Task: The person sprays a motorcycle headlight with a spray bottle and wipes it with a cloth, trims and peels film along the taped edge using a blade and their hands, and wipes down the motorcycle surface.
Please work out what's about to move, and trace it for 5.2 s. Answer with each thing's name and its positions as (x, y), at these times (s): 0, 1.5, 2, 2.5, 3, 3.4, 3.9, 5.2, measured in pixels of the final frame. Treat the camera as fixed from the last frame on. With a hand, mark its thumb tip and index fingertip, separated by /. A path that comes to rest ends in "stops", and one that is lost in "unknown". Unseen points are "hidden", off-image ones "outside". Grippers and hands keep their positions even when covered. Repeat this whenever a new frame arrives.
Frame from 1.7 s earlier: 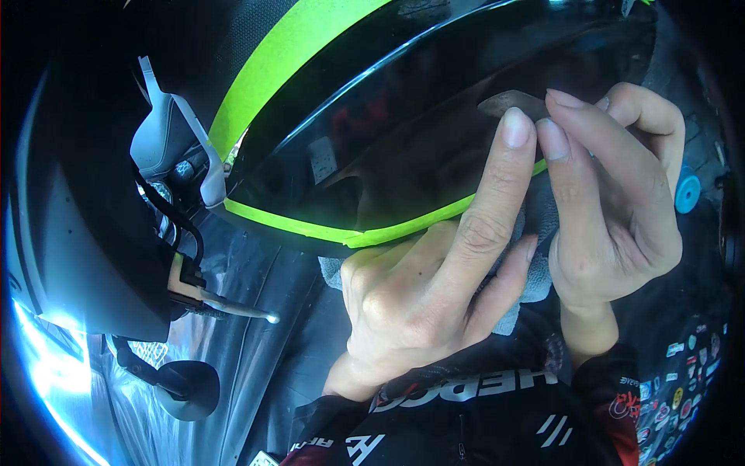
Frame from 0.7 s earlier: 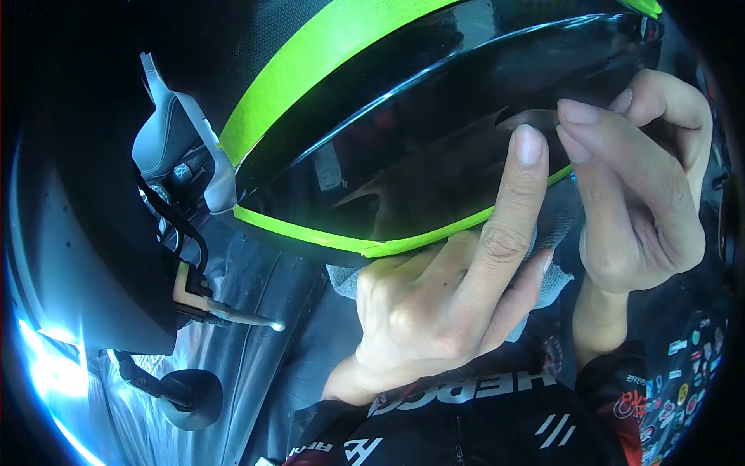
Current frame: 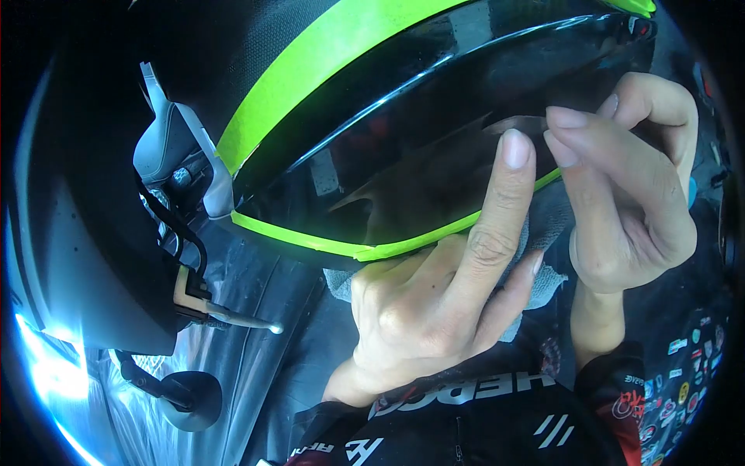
gray microfiber cloth: (545, 268) (557, 242) (557, 241) (565, 237) (575, 242) (572, 244) (564, 251) (555, 251)
small metal razor blade: (519, 123) (531, 129) (518, 136) (528, 133) (544, 140) (563, 128) (532, 142) (513, 139)
left hand: (518, 242)/(513, 141) (531, 239)/(532, 146) (529, 240)/(521, 143) (535, 242)/(530, 143) (545, 246)/(548, 145) (540, 257)/(537, 153) (532, 260)/(538, 174) (524, 250)/(527, 162)
right hand: (558, 142)/(561, 124) (569, 140)/(573, 123) (565, 151)/(557, 129) (574, 147)/(575, 126) (586, 155)/(589, 136) (591, 138)/(607, 116) (576, 148)/(580, 129) (571, 142)/(564, 122)

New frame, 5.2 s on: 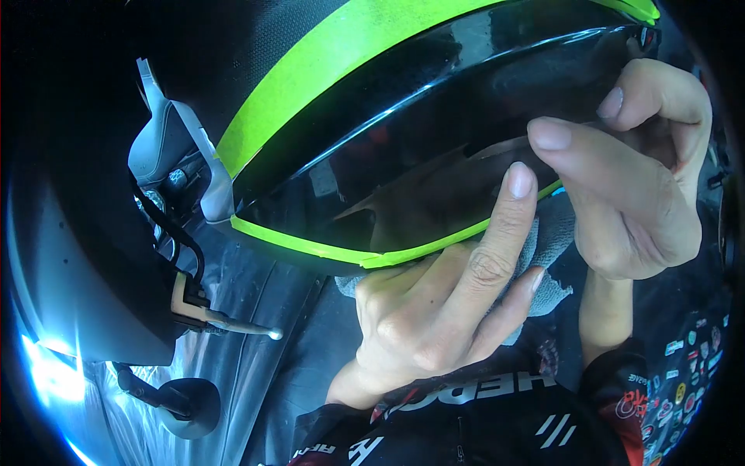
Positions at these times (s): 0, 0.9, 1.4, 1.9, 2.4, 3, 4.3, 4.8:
gray microfiber cloth: (545, 256) (539, 257) (537, 257) (526, 267) (527, 268) (512, 282) (405, 309) (328, 286)
small metal razor blade: (503, 147) (486, 150) (478, 150) (474, 156) (484, 156) (465, 159) (507, 361) (621, 132)
left hand: (516, 255)/(517, 170) (522, 265)/(504, 189) (518, 266)/(501, 200) (512, 269)/(510, 210) (519, 270)/(508, 224) (512, 288)/(487, 254) (534, 371)/(495, 332) (500, 326)/(421, 192)
right hand: (561, 149)/(553, 131) (559, 167)/(529, 147) (551, 165)/(523, 145) (553, 199)/(527, 154) (573, 174)/(538, 144) (560, 173)/(529, 145) (517, 355)/(513, 349) (647, 148)/(650, 126)

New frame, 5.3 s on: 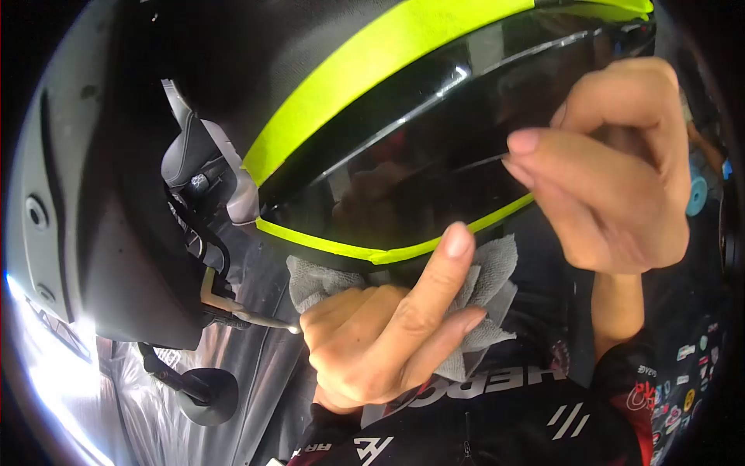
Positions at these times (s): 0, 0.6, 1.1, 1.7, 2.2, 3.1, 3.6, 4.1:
gray microfiber cloth: (471, 294) (473, 268) (472, 263) (478, 266) (489, 274) (453, 342) (575, 181) hidden
small metal razor blade: (482, 163) (489, 128) (496, 118) (505, 121) (527, 128) (611, 127) hidden hidden
left hand: (457, 305)/(426, 227) (466, 266)/(461, 171) (471, 268)/(461, 179) (473, 275)/(465, 182) (483, 282)/(478, 187) (436, 381)/(384, 292) (543, 187)/(570, 132) unknown
right hand: (534, 156)/(529, 131) (540, 130)/(537, 101) (548, 118)/(547, 91) (564, 119)/(562, 90) (585, 124)/(585, 99) (632, 134)/(656, 117) (668, 226)/(678, 219) unknown

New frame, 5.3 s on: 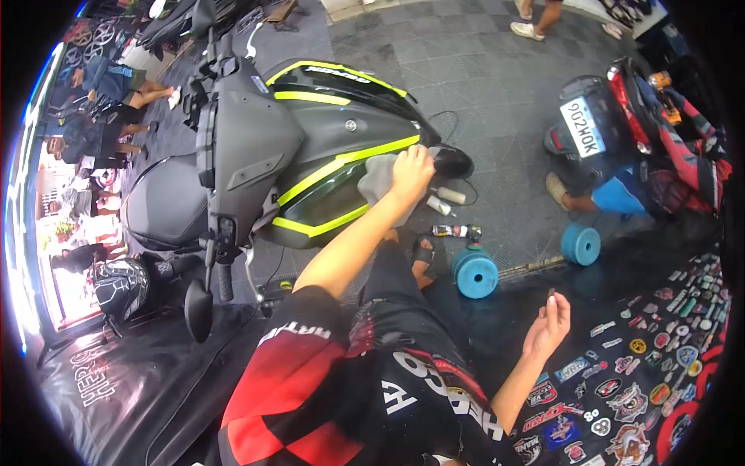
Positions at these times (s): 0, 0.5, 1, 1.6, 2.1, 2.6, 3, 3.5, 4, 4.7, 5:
gray microfiber cloth: (381, 181) (323, 227) (333, 209) (342, 190) (381, 170) (335, 226) (370, 169) (403, 182) (376, 162) (464, 217) (419, 204)
small metal razor blade: (552, 295) (548, 288) (543, 314) (535, 349) (488, 329) (497, 310) (511, 311) (562, 273) (572, 151) (529, 205) (527, 218)
left hand: (422, 167)/(422, 161) (315, 221)/(312, 205) (425, 161)/(424, 159) (397, 173)/(393, 167) (429, 155)/(425, 152) (334, 203)/(328, 192) (368, 188)/(367, 181) (447, 163)/(444, 156) (352, 172)/(345, 181) (470, 205)/(437, 205) (437, 162)/(396, 165)
right hand: (551, 299)/(557, 294) (547, 295)/(551, 290) (534, 318)/(540, 316) (529, 356)/(536, 352) (492, 339)/(498, 335) (497, 316)/(501, 312) (510, 320)/(512, 316) (564, 277)/(563, 274) (577, 155)/(576, 154) (529, 208)/(529, 207) (529, 220)/(530, 220)

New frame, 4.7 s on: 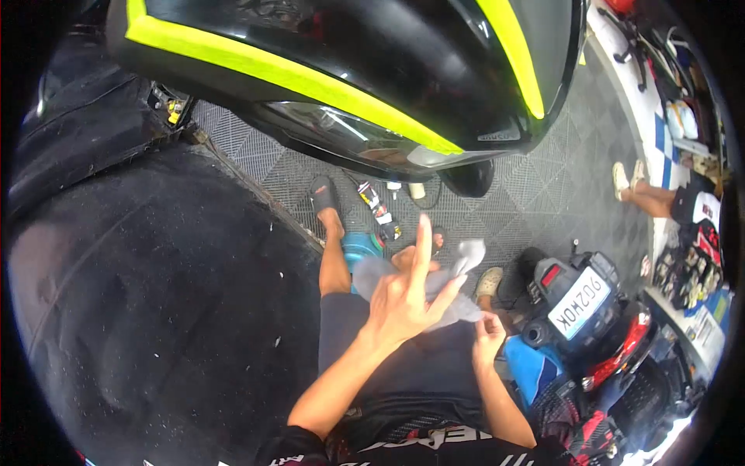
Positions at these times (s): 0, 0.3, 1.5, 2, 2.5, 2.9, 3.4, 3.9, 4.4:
gray microfiber cloth: (433, 288) (409, 202) (313, 192) (373, 136) (543, 174) (525, 185) (544, 179) (520, 155) (545, 241)
small metal razor blade: (481, 315) (461, 315) (438, 312) (434, 310) (446, 309) (450, 320) (452, 317) (463, 318) (460, 306)
left hand: (458, 280)/(421, 222) (517, 184)/(470, 94) (486, 177)/(427, 39) (378, 62)/outside (505, 112)/outside (579, 127)/outside (542, 116)/(449, 2) (538, 62)/outside (556, 150)/outside
right hand: (477, 316)/(479, 316) (460, 321)/(462, 321) (440, 314)/(440, 316) (436, 315)/(436, 318) (449, 317)/(447, 319) (452, 325)/(451, 326) (452, 322)/(453, 322) (463, 322)/(463, 324) (459, 312)/(460, 312)

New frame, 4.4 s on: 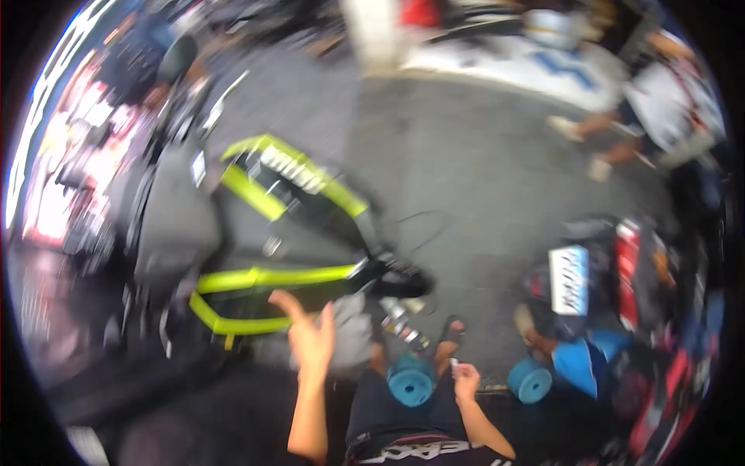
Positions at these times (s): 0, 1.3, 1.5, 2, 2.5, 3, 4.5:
gray microfiber cloth: (343, 332) (261, 342) (263, 350) (293, 330) (271, 324) (297, 329) (315, 298)
small metal razor blade: (454, 363) (507, 421) (517, 414) (513, 417) (482, 443) (526, 419) (527, 403)
left hand: (329, 304)/(274, 289) (275, 329)/(278, 316) (281, 354)/(281, 332) (319, 331)/(333, 321) (308, 322)/(314, 307) (307, 323)/(313, 311) (311, 301)/(291, 298)
right hand: (457, 367)/(456, 367) (506, 426)/(508, 428) (515, 421)/(517, 421) (511, 423)/(512, 424) (485, 448)/(485, 449) (524, 424)/(526, 425) (528, 407)/(528, 408)

